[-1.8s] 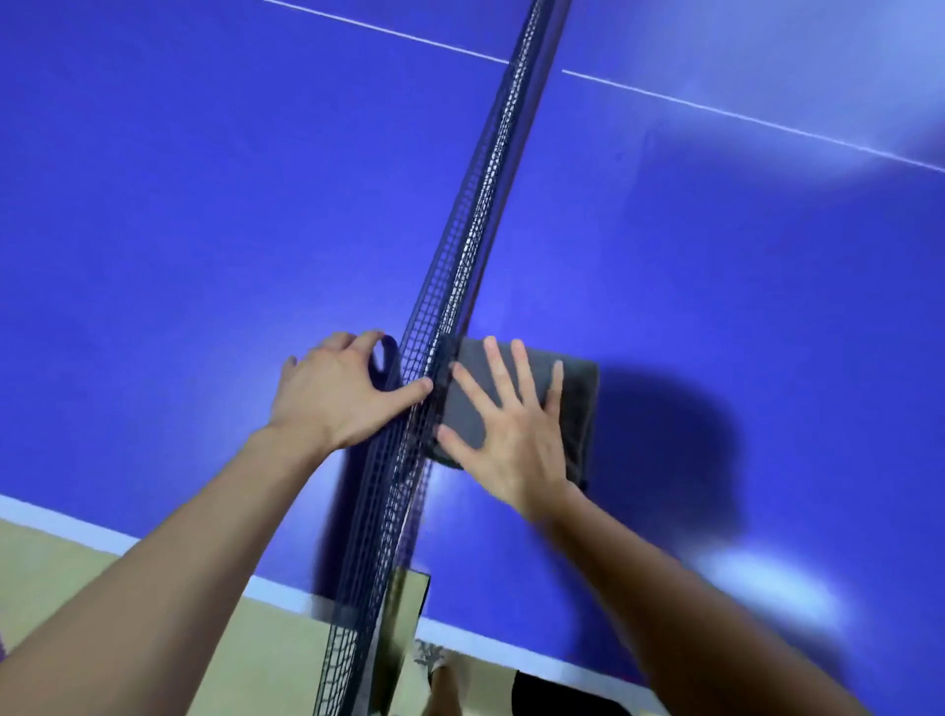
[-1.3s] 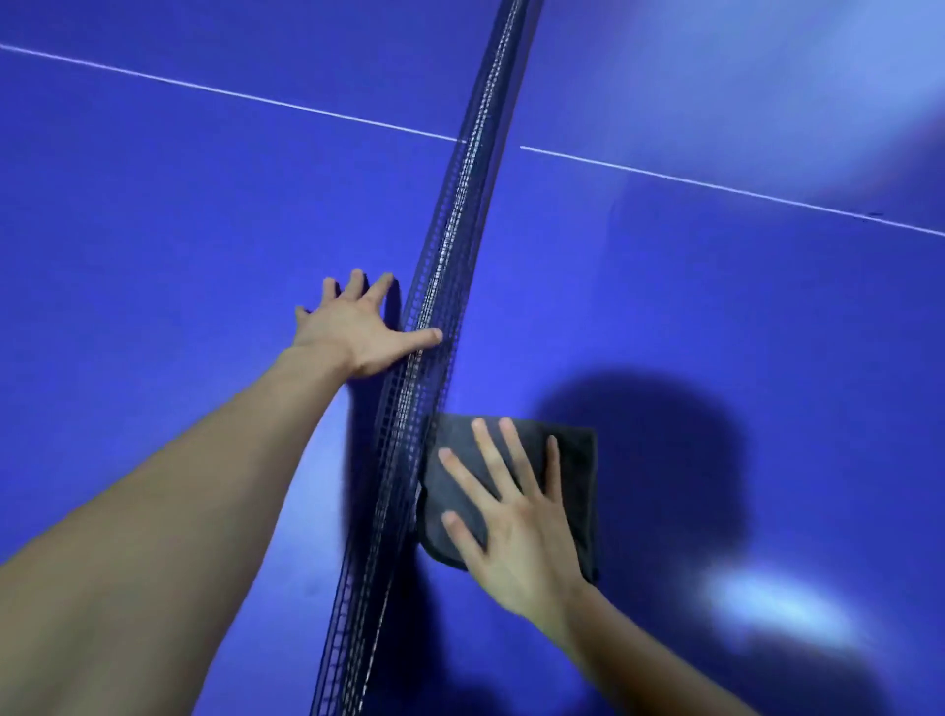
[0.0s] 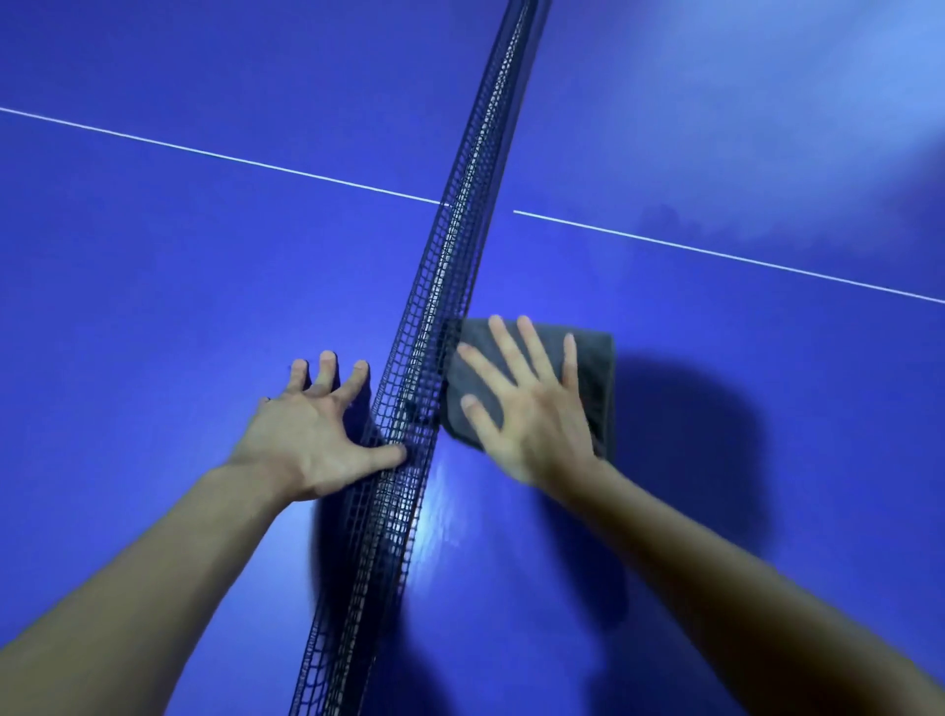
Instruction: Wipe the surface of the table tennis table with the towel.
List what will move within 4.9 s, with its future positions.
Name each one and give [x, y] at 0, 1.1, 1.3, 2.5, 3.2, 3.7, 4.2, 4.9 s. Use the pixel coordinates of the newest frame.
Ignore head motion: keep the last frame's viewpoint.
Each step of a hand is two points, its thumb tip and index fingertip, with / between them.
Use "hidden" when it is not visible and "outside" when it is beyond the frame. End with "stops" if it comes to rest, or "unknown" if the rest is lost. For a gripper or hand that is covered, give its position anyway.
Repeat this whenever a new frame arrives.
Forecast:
gray towel with black trim: [529, 388] [740, 312] [775, 323] [760, 395] [747, 446] [753, 550] outside [714, 577]
left hand: [411, 447]/[366, 352] [416, 446]/[362, 355] [417, 446]/[363, 357] [611, 598]/[626, 415] [602, 608]/[623, 431] [553, 624]/[562, 498] outside/[639, 611] outside/[453, 586]
right hand: [473, 398]/[472, 346] [685, 308]/[694, 269] [709, 305]/[727, 274] [703, 385]/[714, 341] [707, 440]/[705, 396] [701, 540]/[702, 492] outside [658, 563]/[663, 506]

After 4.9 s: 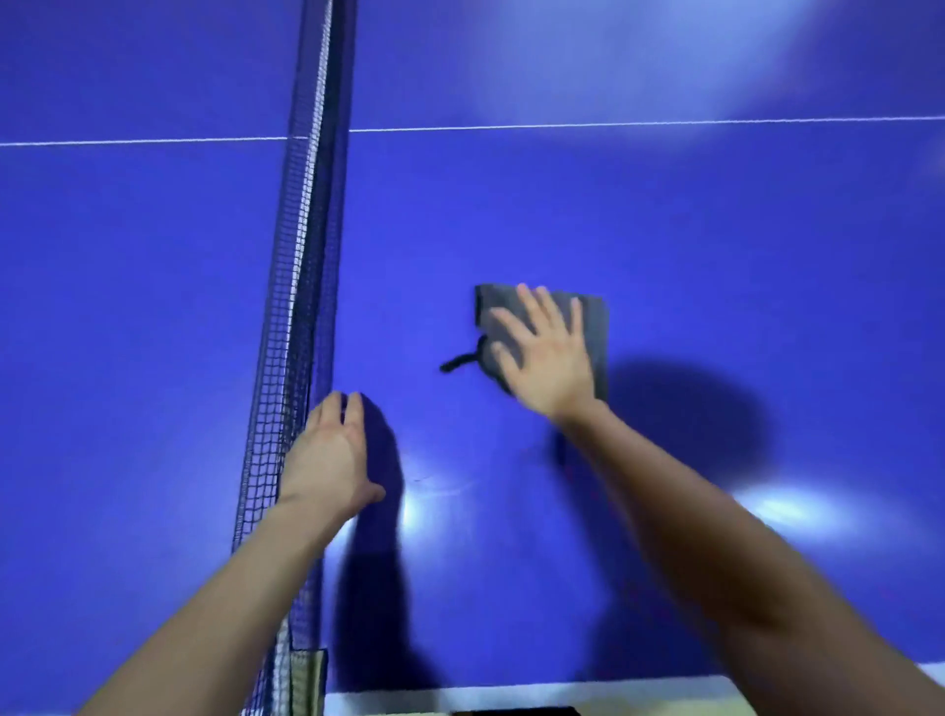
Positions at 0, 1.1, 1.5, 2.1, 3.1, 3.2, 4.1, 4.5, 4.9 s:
gray towel with black trim: [542, 344] [424, 227] [385, 344] [546, 397] [383, 603] [448, 597] [541, 625] [762, 625] [656, 487]
left hand: [391, 492]/[347, 388] [377, 476]/[318, 405] [243, 493]/[239, 418] [286, 512]/[266, 438] [261, 636]/[250, 557] [252, 643]/[254, 560] [295, 665]/[279, 592] [492, 675]/[489, 629] [474, 705]/[457, 659]
right hand: [500, 344]/[500, 309] [376, 232]/[380, 206] [353, 376]/[330, 353] [500, 400]/[500, 361] [329, 626]/[323, 578] [409, 614]/[399, 568] [475, 623]/[488, 565] [708, 627]/[705, 572] [598, 495]/[600, 443]

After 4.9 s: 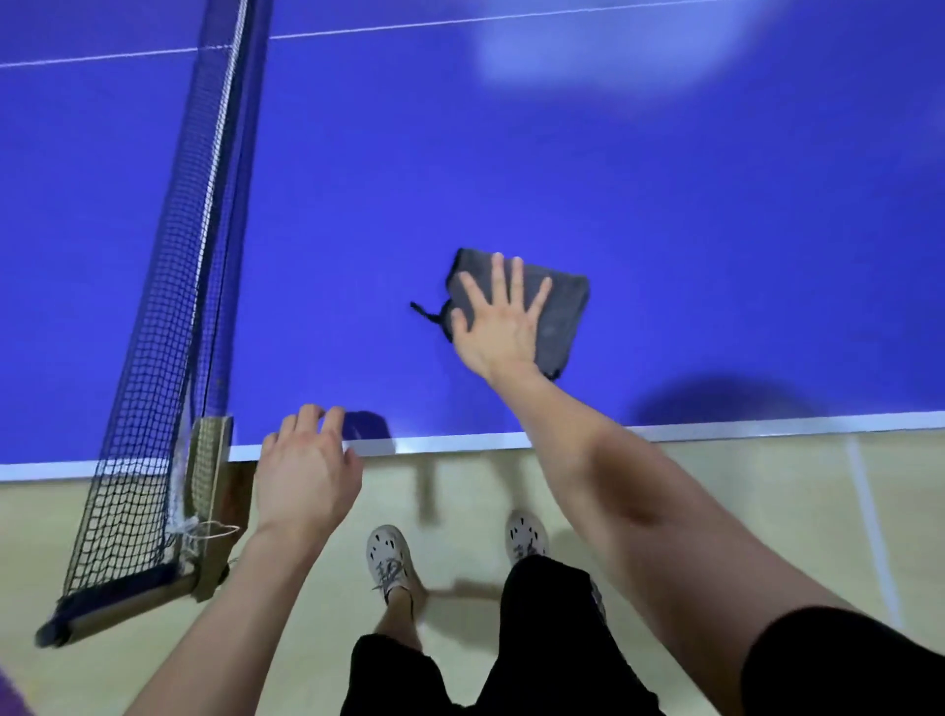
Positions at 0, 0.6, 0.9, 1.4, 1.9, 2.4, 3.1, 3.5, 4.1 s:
gray towel with black trim: [515, 312] [544, 411] [152, 442] outside outside [6, 58] [191, 103] [187, 111] [220, 70]
left hand: [341, 453]/[331, 424] [309, 491]/[304, 467] [93, 474]/[53, 382] outside outside outside [106, 190]/[111, 103] [112, 194]/[117, 100] [106, 189]/[110, 92]
right hand: [461, 314]/[471, 278] [531, 416]/[507, 387] [140, 395]/[103, 377] outside outside [80, 31]/[55, 29] [178, 123]/[201, 102] [154, 120]/[170, 81] [189, 68]/[204, 37]

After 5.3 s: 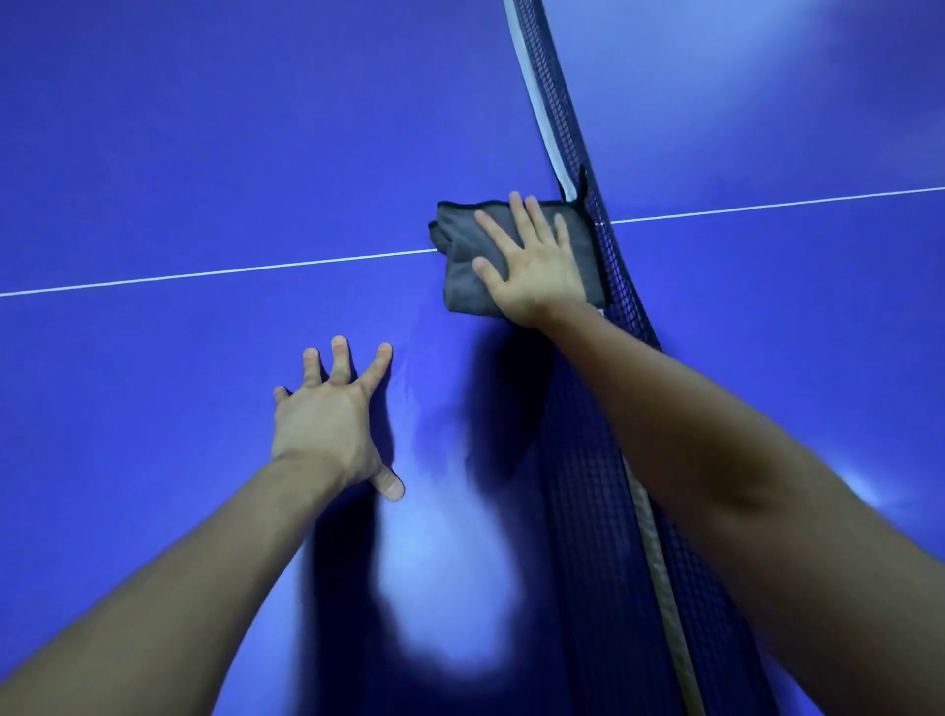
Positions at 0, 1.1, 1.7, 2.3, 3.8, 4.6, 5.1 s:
gray towel with black trim: [520, 258] [537, 443] [511, 474] [491, 396] [541, 420] outside [575, 494]
left hand: [407, 500]/[390, 330] [407, 504]/[390, 335] [410, 508]/[392, 337] [406, 503]/[390, 335] outside/[392, 543] outside/[416, 618] outside/[424, 633]
right hand: [480, 261]/[486, 212] [470, 479]/[485, 399] [465, 486]/[463, 426] [449, 402]/[450, 351] [492, 426]/[493, 373] outside [533, 498]/[535, 439]

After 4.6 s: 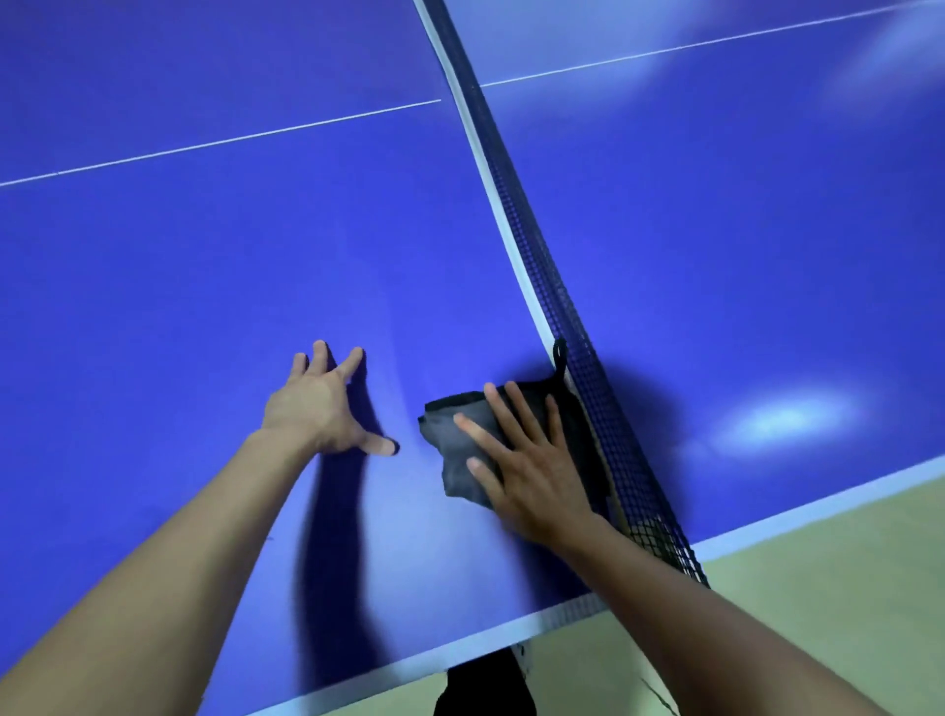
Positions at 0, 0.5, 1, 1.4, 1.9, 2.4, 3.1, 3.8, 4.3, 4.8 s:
gray towel with black trim: [511, 447] [472, 268] [522, 519] [511, 423] [526, 459] [560, 562] [494, 577] [390, 620] [385, 367] [334, 134]
left hand: [405, 450]/[357, 339] [391, 485]/[362, 342] [395, 491]/[360, 385] [437, 632]/[398, 471] [439, 630]/[405, 468] [440, 636]/[407, 470] outside/[236, 558] outside/[239, 565] [237, 444]/[209, 352] [239, 357]/[204, 236]
right hand: [477, 458]/[467, 411] [438, 267]/[437, 233] [477, 527]/[476, 473] [473, 433]/[475, 387] [484, 467]/[491, 417] [497, 573]/[517, 505] [421, 576]/[459, 514] [329, 644]/[344, 570] [330, 378]/[345, 327] [281, 135]/[297, 106]

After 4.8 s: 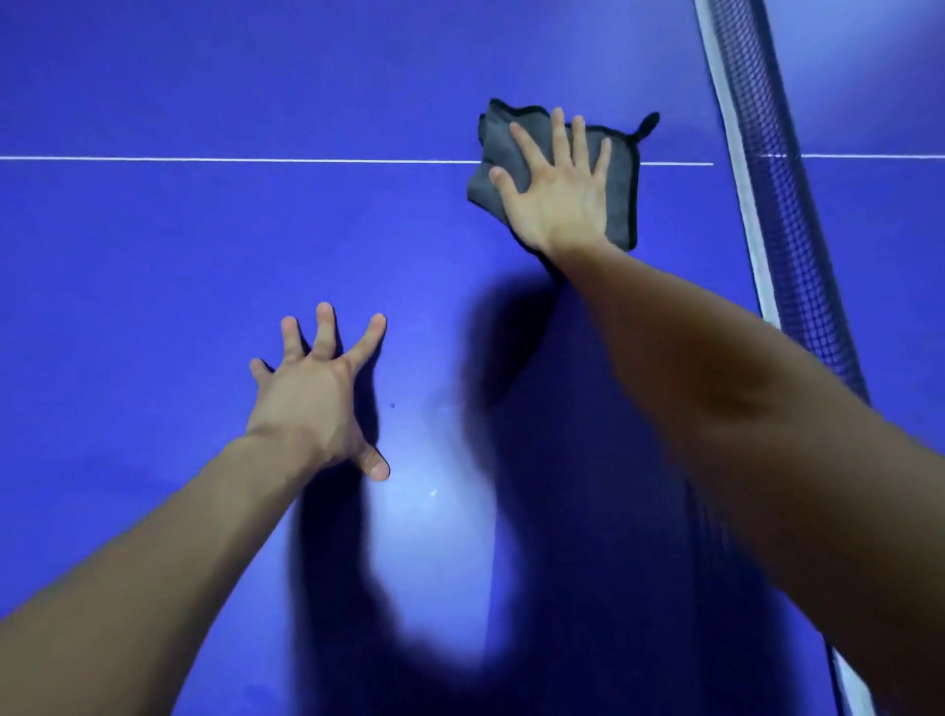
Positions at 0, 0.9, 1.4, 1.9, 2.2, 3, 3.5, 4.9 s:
gray towel with black trim: [558, 180] [476, 235] [656, 219] [726, 221] [470, 241] [489, 318] [468, 371] [482, 550]
left hand: [392, 481]/[380, 303] [388, 480]/[380, 300] [387, 480]/[380, 298] [394, 485]/[385, 300] [390, 483]/[384, 301] [391, 485]/[388, 306] [394, 484]/[384, 311] [421, 684]/[382, 501]
right hand: [496, 170]/[519, 128] [421, 220]/[441, 178] [604, 201]/[627, 173] [684, 200]/[700, 173] [427, 243]/[434, 204] [447, 324]/[450, 281] [422, 383]/[428, 329] [430, 569]/[435, 515]

